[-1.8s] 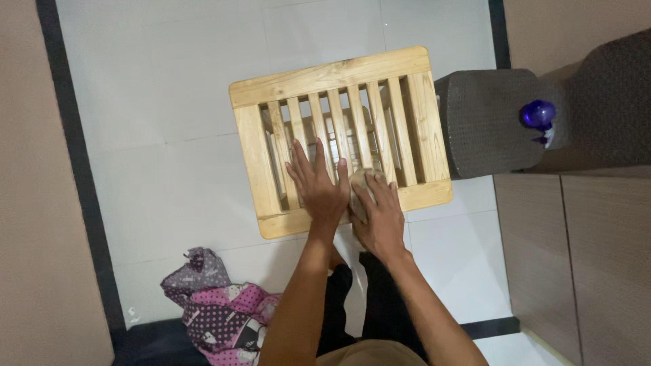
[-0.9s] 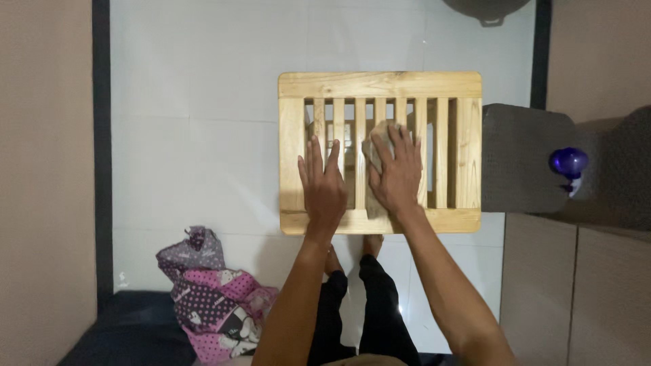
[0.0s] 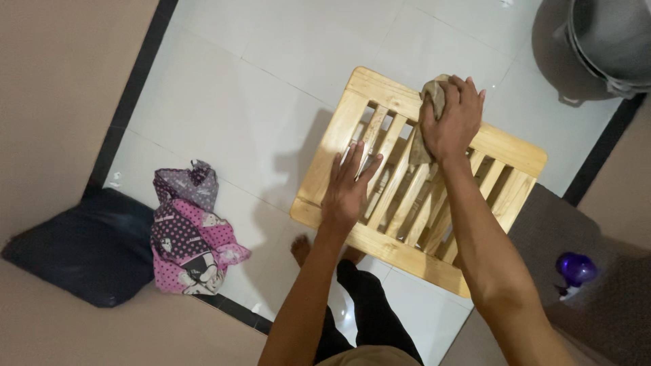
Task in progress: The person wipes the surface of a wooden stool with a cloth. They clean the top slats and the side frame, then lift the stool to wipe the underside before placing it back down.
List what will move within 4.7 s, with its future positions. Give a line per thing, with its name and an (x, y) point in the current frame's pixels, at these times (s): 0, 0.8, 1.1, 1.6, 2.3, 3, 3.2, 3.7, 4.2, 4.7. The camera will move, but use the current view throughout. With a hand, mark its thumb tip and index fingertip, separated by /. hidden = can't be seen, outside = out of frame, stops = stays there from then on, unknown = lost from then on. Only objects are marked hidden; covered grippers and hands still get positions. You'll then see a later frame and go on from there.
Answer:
beige cloth: (435, 114) (401, 171) (378, 210) (370, 231) (387, 156) (398, 120) (395, 125) (377, 157) (334, 204) (333, 195)
left hand: (363, 179)/(378, 156) (362, 178)/(377, 154) (359, 183)/(378, 155) (352, 180)/(377, 152) (349, 164)/(352, 134) (350, 163)/(350, 132) (350, 158)/(340, 123) (344, 159)/(340, 128) (347, 163)/(340, 128) (338, 159)/(329, 125)
right hand: (430, 100)/(442, 84) (389, 171)/(400, 149) (368, 207)/(381, 187) (351, 238)/(364, 217) (376, 152)/(389, 125) (392, 109)/(403, 82) (383, 108)/(391, 89) (360, 146)/(372, 124) (318, 212)/(339, 185) (321, 200)/(339, 174)

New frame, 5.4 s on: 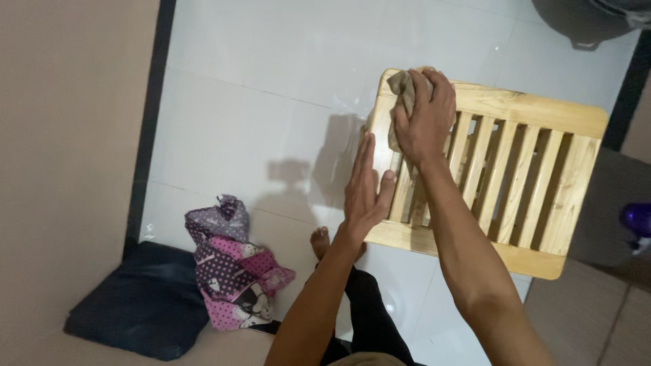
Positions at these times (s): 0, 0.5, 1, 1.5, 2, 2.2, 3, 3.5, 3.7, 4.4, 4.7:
beige cloth: (409, 105) (400, 120) (386, 210) (455, 248) (527, 250) (544, 230) (560, 138) (532, 205) (522, 228) (505, 222) (515, 170)
left hand: (390, 170)/(368, 135) (383, 168)/(364, 131) (346, 151)/(363, 128) (451, 225)/(447, 179) (465, 235)/(452, 179) (465, 234)/(454, 178) (467, 229)/(456, 174) (468, 233)/(463, 180) (470, 231)/(464, 181) (468, 230)/(459, 177) (468, 227)/(457, 177)
right hand: (400, 108)/(412, 74) (386, 118)/(392, 103) (372, 209)/(382, 191) (441, 245)/(466, 238) (521, 241)/(549, 239) (537, 223)/(565, 215) (544, 133)/(571, 111) (519, 203)/(541, 184) (509, 225)/(533, 210) (489, 217)/(511, 198) (498, 167)/(519, 143)

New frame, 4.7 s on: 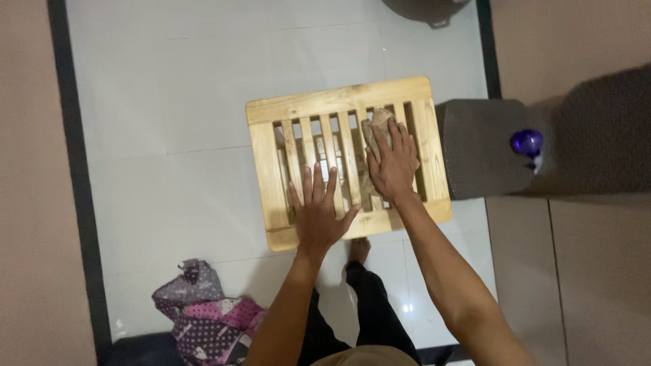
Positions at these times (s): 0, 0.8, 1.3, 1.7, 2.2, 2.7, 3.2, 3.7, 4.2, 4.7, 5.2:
beige cloth: (381, 147) (372, 121) (377, 166) (376, 213) (364, 207) (355, 143) (329, 99) (325, 118) (337, 186) (340, 229) (326, 168)
left hand: (359, 207)/(332, 170) (337, 192)/(332, 167) (337, 191)/(331, 167) (338, 193)/(332, 167) (338, 194)/(332, 167) (336, 190)/(330, 168) (337, 191)/(329, 166) (335, 187)/(304, 164) (314, 191)/(305, 166) (296, 196)/(273, 176) (295, 195)/(273, 176)
right hand: (368, 150)/(375, 125) (359, 128)/(355, 107) (366, 174)/(363, 151) (364, 216)/(367, 194) (351, 208)/(354, 183) (340, 145)/(337, 120) (316, 99)/(311, 83) (316, 123)/(305, 104) (329, 196)/(316, 174) (328, 236)/(323, 211) (313, 171)/(308, 146)

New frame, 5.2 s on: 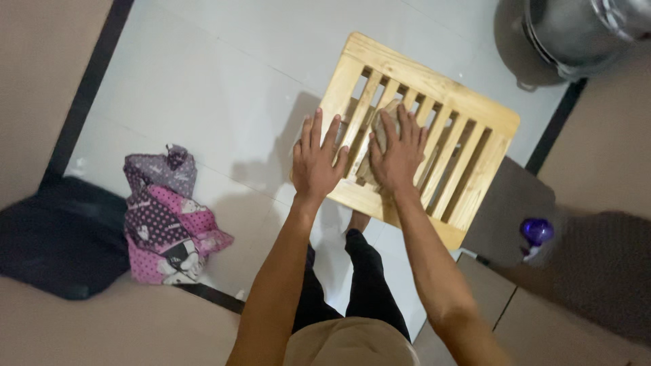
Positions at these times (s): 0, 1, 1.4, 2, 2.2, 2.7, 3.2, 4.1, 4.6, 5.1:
beige cloth: (386, 140) (378, 67) (358, 118) (349, 196) (363, 201) (417, 208) (481, 164) (435, 174) (482, 138) (423, 91)
left hand: (344, 147)/(337, 117) (340, 142)/(334, 113) (331, 137)/(333, 115) (338, 132)/(328, 119) (346, 139)/(329, 122) (390, 155)/(378, 136) (449, 172)/(424, 144) (448, 171)/(415, 146) (438, 164)/(417, 140) (426, 162)/(406, 142)
right hand: (372, 135)/(383, 110) (358, 69)/(358, 48) (342, 120)/(341, 99) (337, 205)/(328, 184) (355, 213)/(345, 189) (408, 220)/(405, 197) (474, 168)/(478, 146) (432, 173)/(422, 160) (475, 136)/(481, 116) (412, 94)/(407, 75)

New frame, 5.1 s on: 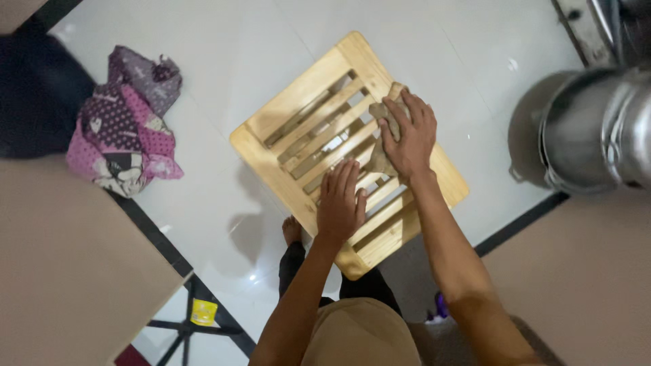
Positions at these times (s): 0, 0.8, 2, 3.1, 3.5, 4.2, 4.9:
beige cloth: (394, 124) (359, 194) (376, 156) (391, 189) (405, 212) (398, 207) (394, 198)
left hand: (363, 191)/(355, 163) (336, 187)/(328, 158) (364, 182)/(333, 156) (366, 201)/(339, 182) (367, 209)/(342, 192) stops
right hand: (382, 122)/(386, 102) (355, 201)/(348, 175) (366, 150)/(352, 129) (382, 204)/(376, 166) (397, 224)/(392, 189) (391, 206)/(385, 185) (386, 200)/(375, 180)

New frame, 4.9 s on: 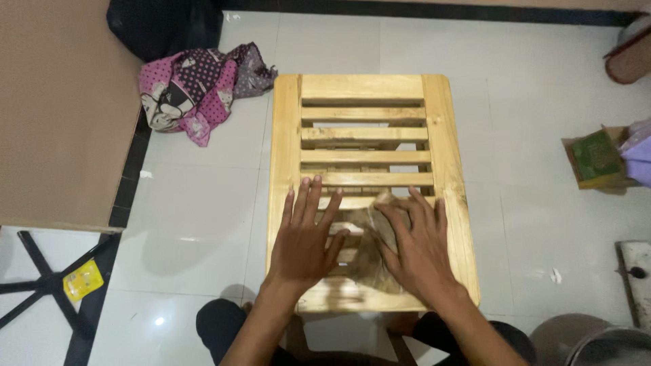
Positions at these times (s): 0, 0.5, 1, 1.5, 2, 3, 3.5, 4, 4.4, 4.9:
beige cloth: (387, 242) (347, 201) (334, 248) (327, 272) (358, 215) (462, 248) (455, 229) (455, 230) (461, 188) (445, 149)
left hand: (347, 231)/(338, 190) (316, 234)/(311, 200) (324, 247)/(283, 194) (287, 268)/(273, 190) (338, 258)/(307, 204) (394, 258)/(385, 209) (456, 237)/(455, 185) (447, 238)/(449, 186) (455, 241)/(452, 186) (451, 242)/(443, 187)
right hand: (376, 241)/(379, 204) (332, 191)/(340, 160) (318, 258)/(307, 224) (307, 287)/(291, 270) (347, 211)/(344, 188) (460, 249)/(475, 227) (465, 230)/(456, 211) (463, 226)/(457, 201) (472, 200)/(457, 176) (449, 148)/(449, 128)

